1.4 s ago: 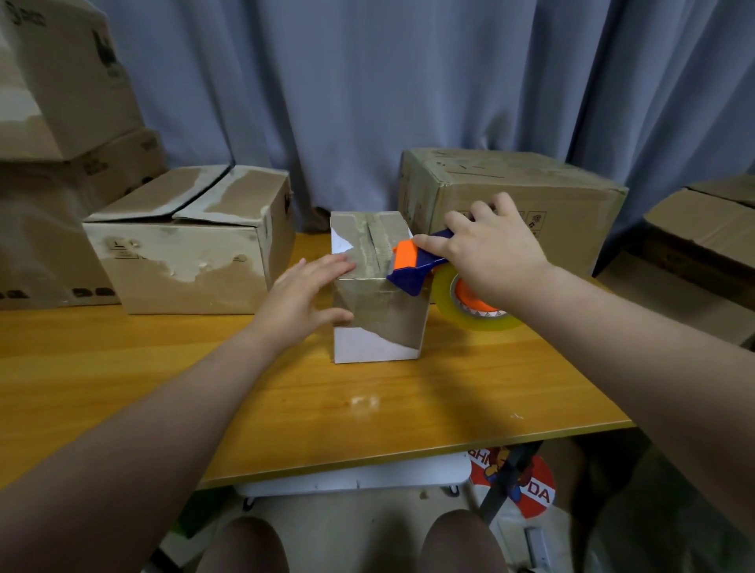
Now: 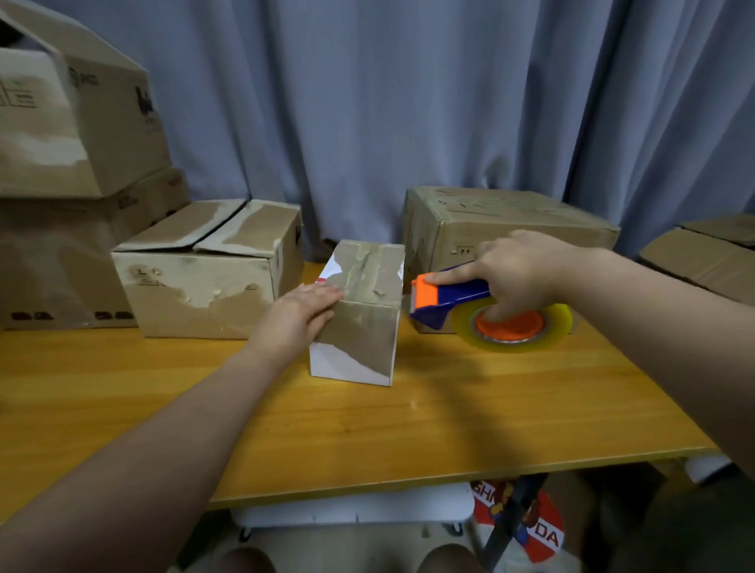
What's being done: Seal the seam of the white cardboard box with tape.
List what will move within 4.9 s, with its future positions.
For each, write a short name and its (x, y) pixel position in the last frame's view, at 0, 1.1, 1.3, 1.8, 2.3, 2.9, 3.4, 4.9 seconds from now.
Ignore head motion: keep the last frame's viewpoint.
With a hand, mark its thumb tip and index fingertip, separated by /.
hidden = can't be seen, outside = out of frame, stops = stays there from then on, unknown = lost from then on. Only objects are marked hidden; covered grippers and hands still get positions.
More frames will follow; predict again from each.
small white and brown cardboard box: (360, 307) (356, 300) (358, 297) (371, 296) (369, 295) (370, 296) (368, 295) (366, 307)
blue and orange tape dispenser with yellowish tape roll: (493, 314) (483, 337) (478, 352) (534, 365) (483, 392) (489, 351) (473, 374) (459, 372)
left hand: (328, 313)/(343, 290) (403, 325)/(409, 275) (405, 320)/(404, 277) (407, 319)/(399, 281) (400, 325)/(395, 291) (407, 322)/(397, 289) (413, 322)/(400, 286) (345, 315)/(349, 282)
right hand: (461, 310)/(414, 265) (473, 330)/(427, 279) (476, 350)/(440, 282) (516, 359)/(489, 299) (465, 384)/(429, 337) (488, 350)/(490, 327) (464, 329)/(487, 300) (391, 347)/(406, 324)

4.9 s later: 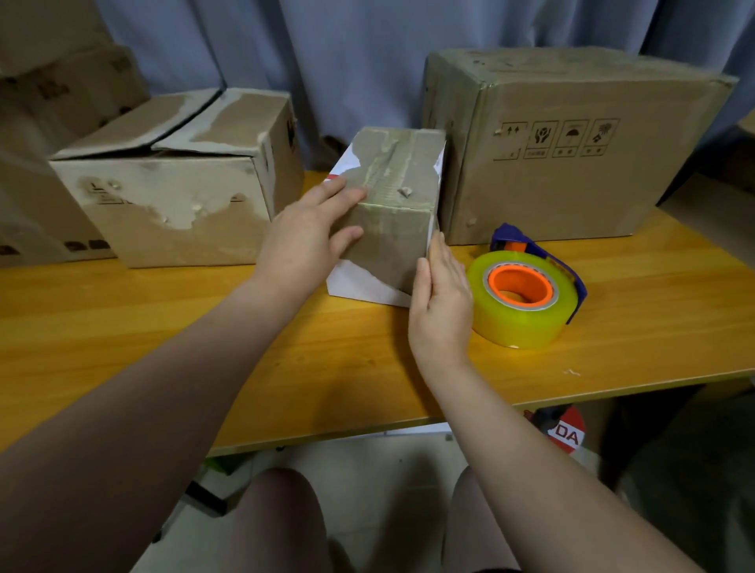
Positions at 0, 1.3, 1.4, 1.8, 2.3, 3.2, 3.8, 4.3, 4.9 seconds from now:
small white and brown cardboard box: (385, 213) (364, 179) (361, 178) (362, 175) (368, 169) (381, 176) (367, 172) (336, 189) (345, 188)
left hand: (358, 225)/(361, 181) (356, 221)/(361, 176) (355, 221)/(361, 175) (356, 221)/(361, 176) (353, 218)/(363, 183) (387, 224)/(378, 161) (374, 211)/(374, 192) (380, 247)/(390, 204) (304, 127)/(286, 83)
right hand: (420, 262)/(436, 233) (395, 232)/(412, 184) (401, 225)/(409, 182) (409, 212)/(396, 191) (423, 220)/(410, 181) (405, 230)/(404, 183) (396, 212)/(394, 185) (403, 206)/(409, 181) (445, 251)/(468, 210)

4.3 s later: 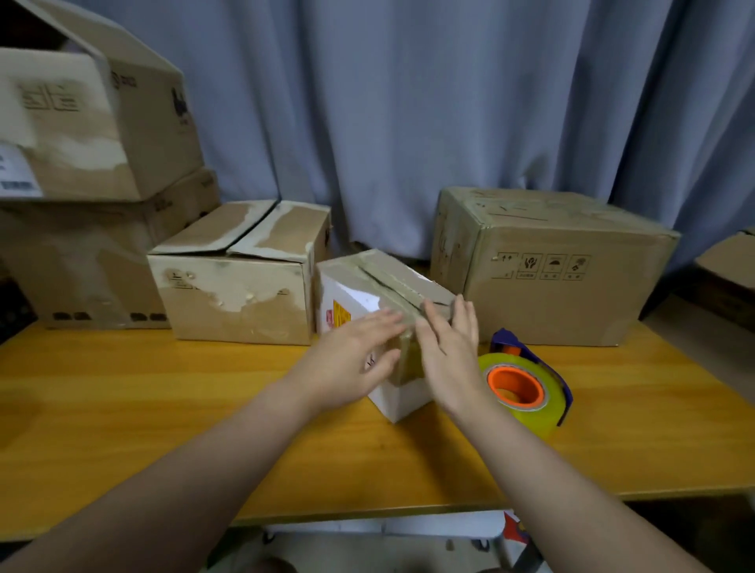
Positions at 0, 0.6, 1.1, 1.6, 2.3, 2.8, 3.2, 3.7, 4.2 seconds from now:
small white and brown cardboard box: (383, 325) (397, 326) (366, 345) (353, 316) (408, 331) (413, 346) stops
blue and orange tape dispenser with yellowish tape roll: (520, 386) (520, 386) (520, 386) (520, 386) (513, 400) (577, 363) (531, 372) (426, 402) (480, 372)
left hand: (400, 349)/(409, 314) (350, 256)/(339, 223) (305, 308)/(303, 260) (377, 331)/(403, 283) (409, 328)/(408, 297) (467, 262)/(450, 299) (467, 255)/(459, 297) (418, 275)/(407, 298) (383, 263)/(369, 291)
right hand: (419, 316)/(424, 295) (450, 357)/(470, 323) (456, 317)/(449, 312) (397, 303)/(386, 287) (515, 389)/(543, 385) (553, 351)/(575, 287) (503, 358)/(523, 275) (430, 396)/(438, 294) (447, 344)/(429, 251)

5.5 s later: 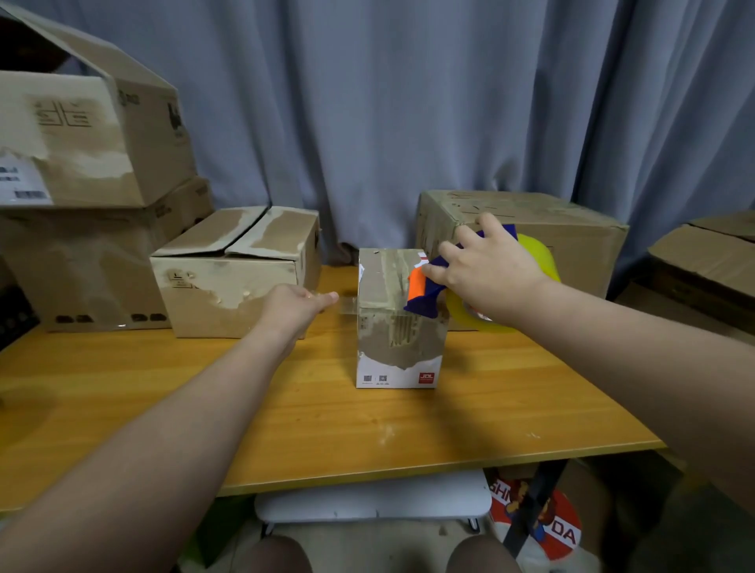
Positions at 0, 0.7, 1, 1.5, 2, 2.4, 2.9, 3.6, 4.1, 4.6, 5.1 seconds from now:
small white and brown cardboard box: (398, 314) (398, 314) (398, 314) (398, 314) (399, 319) (398, 317) (394, 311) (380, 302) (384, 295) (383, 295) (369, 282)
blue and orange tape dispenser with yellowish tape roll: (478, 287) (476, 312) (479, 312) (477, 315) (478, 316) (475, 314) (485, 315) (437, 311) (485, 296) (475, 319) (435, 318)
left hand: (338, 290)/(322, 306) (357, 321)/(348, 348) (358, 318)/(357, 356) (346, 311)/(361, 311) (370, 325)/(379, 288) (371, 322)/(378, 286) (372, 333)/(383, 288) (348, 298)/(364, 267) (346, 311)/(362, 274) (375, 328)/(384, 275) (368, 302)/(369, 268)
right hand: (455, 276)/(425, 252) (458, 282)/(426, 266) (460, 286)/(427, 264) (462, 287)/(424, 260) (462, 286)/(425, 258) (459, 286)/(422, 260) (469, 312)/(418, 267) (410, 303)/(385, 272) (454, 298)/(417, 253) (448, 315)/(419, 270) (410, 316)/(393, 267)

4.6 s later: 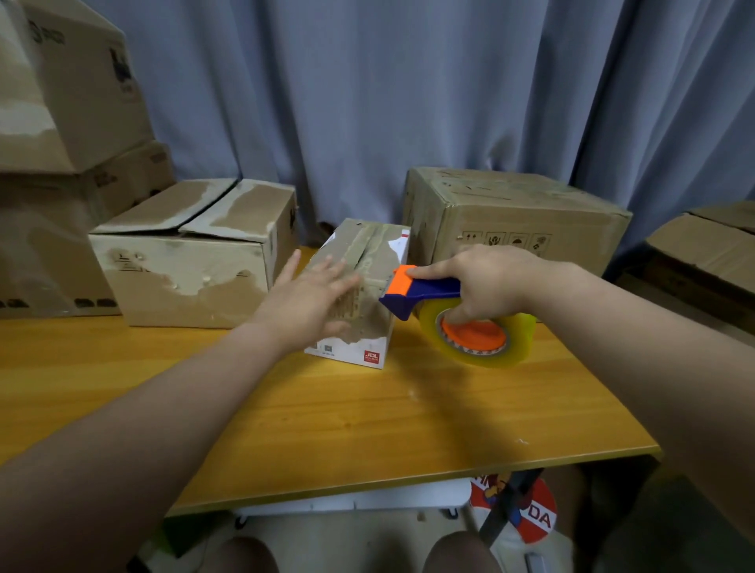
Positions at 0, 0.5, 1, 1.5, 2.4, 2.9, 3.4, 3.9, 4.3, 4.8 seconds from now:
small white and brown cardboard box: (357, 289) (343, 276) (349, 277) (346, 270) (344, 271) (343, 269) (342, 269) (343, 269) (342, 270) (332, 282)
blue and orange tape dispenser with yellowish tape roll: (465, 319) (419, 317) (509, 328) (498, 337) (438, 362) (447, 355) (468, 357) stops
left hand: (352, 322)/(363, 262) (345, 292)/(347, 253) (357, 297)/(348, 256) (367, 298)/(358, 254) (367, 294)/(357, 259) (368, 291)/(360, 259) (372, 288)/(357, 260) (374, 287)/(357, 261) (361, 306)/(365, 253) (326, 296)/(326, 266)
right hand: (434, 310)/(403, 258) (391, 311)/(374, 253) (473, 326)/(442, 260) (461, 334)/(435, 282) (402, 346)/(395, 324) (402, 337)/(415, 326) (467, 330)/(482, 327) (371, 314)/(396, 259) (393, 294)/(386, 267) (395, 309)/(396, 294)

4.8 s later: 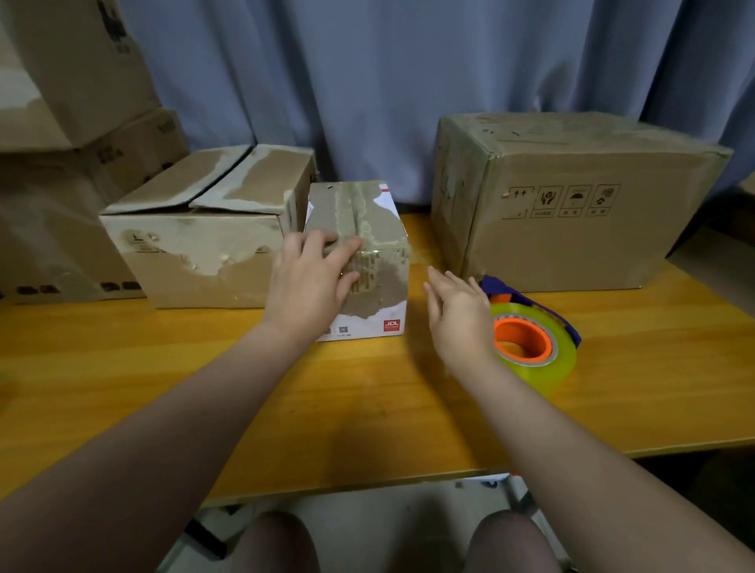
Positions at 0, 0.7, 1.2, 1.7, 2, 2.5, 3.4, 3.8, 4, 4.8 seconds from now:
small white and brown cardboard box: (357, 255) (357, 257) (356, 255) (354, 254) (353, 253) (353, 254) (351, 249) (351, 250) (350, 251) (379, 312)
left hand: (352, 271)/(350, 237) (349, 271)/(347, 239) (350, 271)/(350, 238) (353, 271)/(354, 238) (353, 269)/(355, 239) (333, 283)/(342, 237) (359, 261)/(351, 237) (355, 253)/(354, 235) (323, 260)/(314, 225) (317, 241)/(277, 202)
right hand: (431, 284)/(431, 265) (387, 307)/(405, 253) (404, 291)/(403, 234) (370, 302)/(379, 224) (380, 272)/(376, 230) (388, 293)/(377, 233) (372, 256)/(372, 239) (390, 238)/(381, 237) (390, 245)/(383, 235) (432, 308)/(491, 264)

